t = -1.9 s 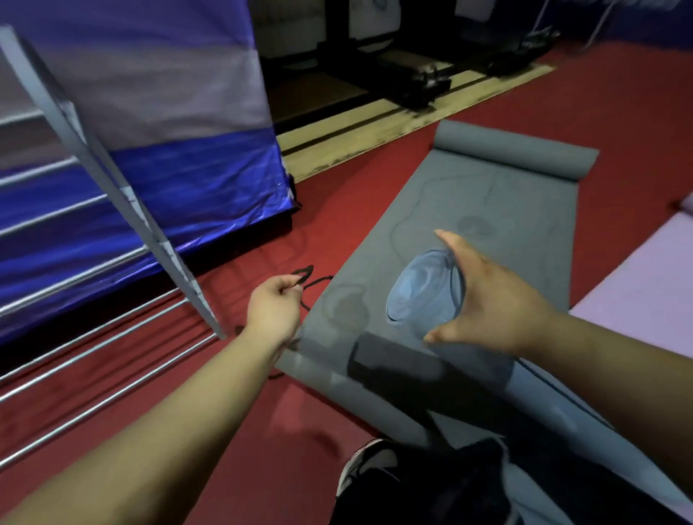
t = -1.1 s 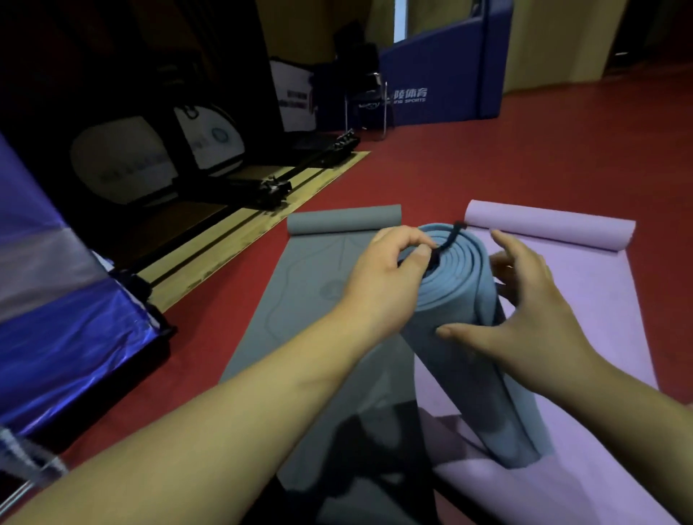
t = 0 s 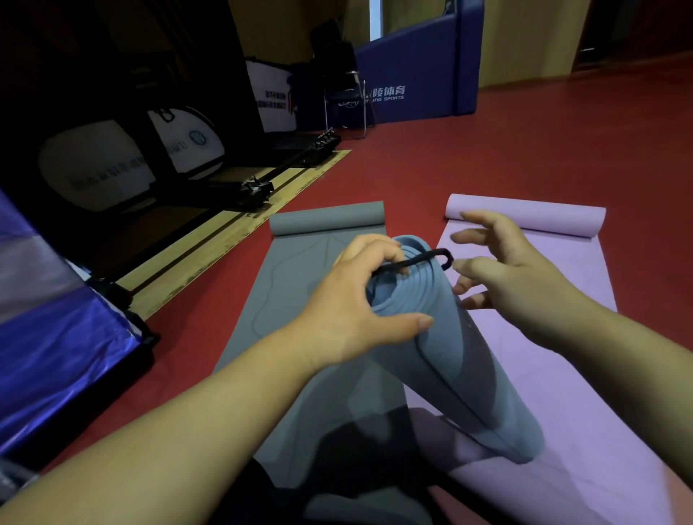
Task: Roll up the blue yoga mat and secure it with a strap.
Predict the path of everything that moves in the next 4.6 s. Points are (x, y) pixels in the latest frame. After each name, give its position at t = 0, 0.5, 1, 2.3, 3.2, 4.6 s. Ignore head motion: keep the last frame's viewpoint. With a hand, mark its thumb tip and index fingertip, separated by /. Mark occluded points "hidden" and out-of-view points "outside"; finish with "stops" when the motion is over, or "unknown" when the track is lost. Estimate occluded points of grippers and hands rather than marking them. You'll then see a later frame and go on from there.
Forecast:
rolled blue yoga mat: (455, 363) (459, 358) (460, 349) (479, 319) (481, 308) (172, 352)
black elastic loop strap: (420, 258) (426, 257) (426, 243) (479, 305) (482, 347) (200, 320)
left hand: (431, 319)/(410, 271) (437, 298)/(386, 273) (436, 289)/(384, 274) (456, 332)/(445, 308) (459, 364)/(451, 295) (212, 415)/(208, 396)
right hand: (454, 261)/(455, 215) (466, 281)/(446, 234) (434, 316)/(452, 211) (506, 323)/(523, 238) (507, 360)/(506, 280) (246, 397)/(254, 393)

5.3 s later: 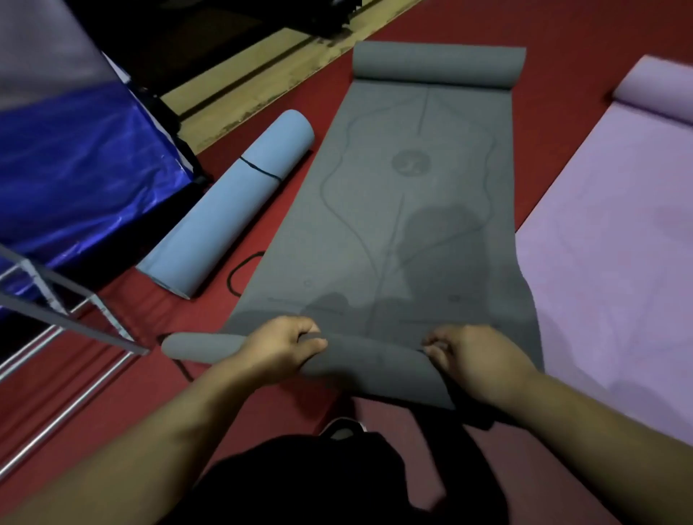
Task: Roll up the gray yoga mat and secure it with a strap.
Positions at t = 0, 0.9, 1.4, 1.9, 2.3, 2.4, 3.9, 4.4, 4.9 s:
gray yoga mat: (403, 211) (409, 241) (409, 248) (405, 254) (402, 256) (403, 256) (401, 261) stops
left hand: (325, 341)/(313, 349) (369, 395)/(368, 392) (368, 427)/(359, 412) (363, 420)/(361, 405) (365, 428)/(363, 424) (364, 426)/(362, 424) (364, 422)/(367, 407) (352, 407)/(358, 394) (334, 412)/(348, 389)
right hand: (424, 345)/(424, 347) (464, 436)/(458, 404) (452, 448)/(451, 431) (441, 435)/(433, 418) (433, 440)/(427, 435) (435, 441)/(428, 437) (443, 459)/(422, 429) (438, 446)/(422, 412) (433, 430)/(411, 406)

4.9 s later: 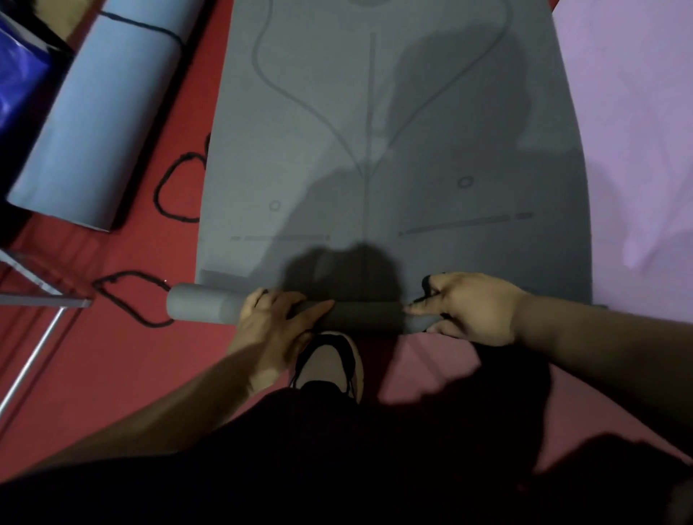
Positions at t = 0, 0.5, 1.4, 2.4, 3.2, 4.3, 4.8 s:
gray yoga mat: (377, 135) (377, 130) (380, 170) (377, 165) (377, 164) (376, 157) (375, 156)
left hand: (310, 328)/(323, 300) (314, 299)/(333, 277) (317, 369)/(340, 330) (325, 361)/(335, 325) (331, 348)/(337, 311) (336, 328)/(340, 295) (335, 337)/(345, 299)
right hand: (430, 327)/(401, 305) (433, 325)/(413, 298) (452, 368)/(419, 337) (452, 388)/(421, 347) (442, 360)/(423, 320) (433, 333)/(414, 294) (433, 334)/(412, 301)

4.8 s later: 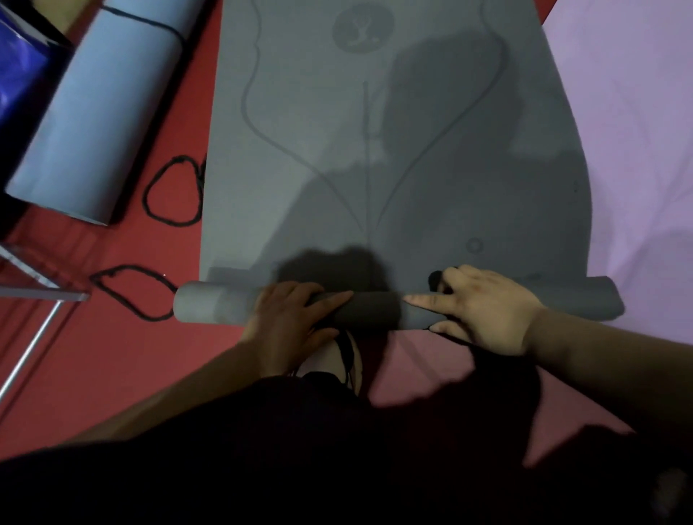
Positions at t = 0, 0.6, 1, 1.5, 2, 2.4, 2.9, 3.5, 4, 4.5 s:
gray yoga mat: (376, 152) (376, 149) (375, 144) (373, 137) (373, 132) (374, 129) (373, 126) (374, 122) (380, 171) (374, 184)
left hand: (335, 329)/(345, 292) (335, 319)/(343, 284) (335, 293)/(349, 263) (329, 286)/(338, 250) (327, 289)/(330, 253) (326, 283)/(331, 245) (331, 267)/(338, 230) (326, 259)/(332, 219) (343, 348)/(360, 291) (347, 368)/(363, 308)
right hand: (431, 326)/(410, 294) (429, 316)/(404, 275) (435, 317)/(411, 278) (433, 306)/(414, 269) (429, 294)/(412, 255) (431, 287)/(416, 247) (433, 283)/(419, 244) (438, 277)/(416, 228) (480, 360)/(441, 303) (466, 380)/(435, 325)

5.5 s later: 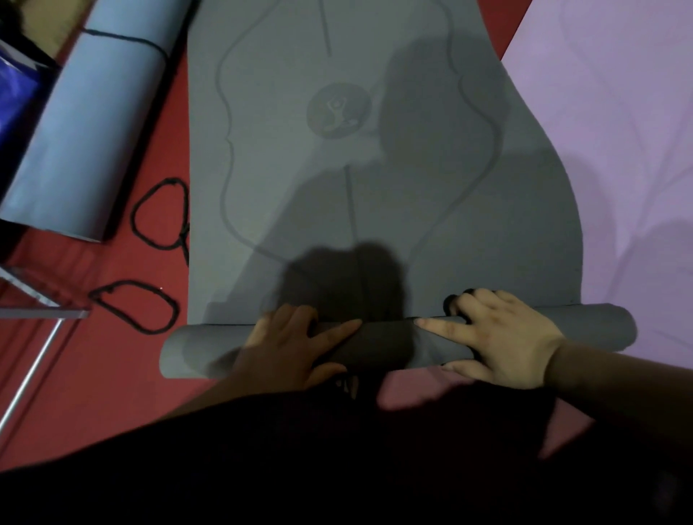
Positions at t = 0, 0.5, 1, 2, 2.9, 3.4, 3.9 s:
gray yoga mat: (357, 186) (354, 184) (354, 180) (353, 176) (352, 169) (348, 158) (347, 152)
left hand: (344, 363)/(350, 318) (344, 345)/(354, 301) (348, 338)/(350, 295) (347, 319)/(345, 266) (343, 322)/(341, 274) (342, 291)/(345, 252) (341, 289)/(338, 247)
right hand: (448, 363)/(424, 312) (443, 358)/(427, 303) (439, 347)/(425, 289) (433, 335)/(413, 283) (426, 315)/(419, 274) (418, 306)/(419, 260) (417, 282)/(415, 237)

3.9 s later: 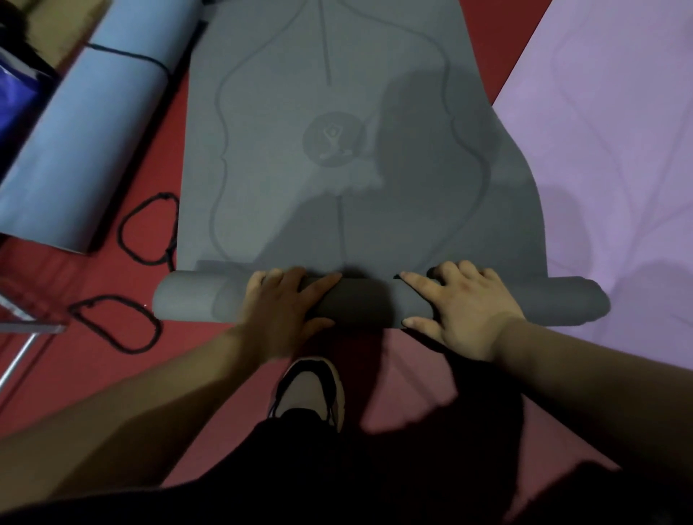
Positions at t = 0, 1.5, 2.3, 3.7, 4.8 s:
gray yoga mat: (344, 182) (341, 164) (339, 161) (359, 244) (361, 234)
left hand: (331, 318)/(330, 274) (333, 295)/(326, 253) (332, 283)/(328, 231) (366, 404)/(366, 338) (367, 388)/(368, 327)
right hand: (408, 315)/(407, 268) (406, 290)/(402, 244) (406, 288)/(413, 243) (443, 432)/(438, 365) (440, 383)/(435, 330)

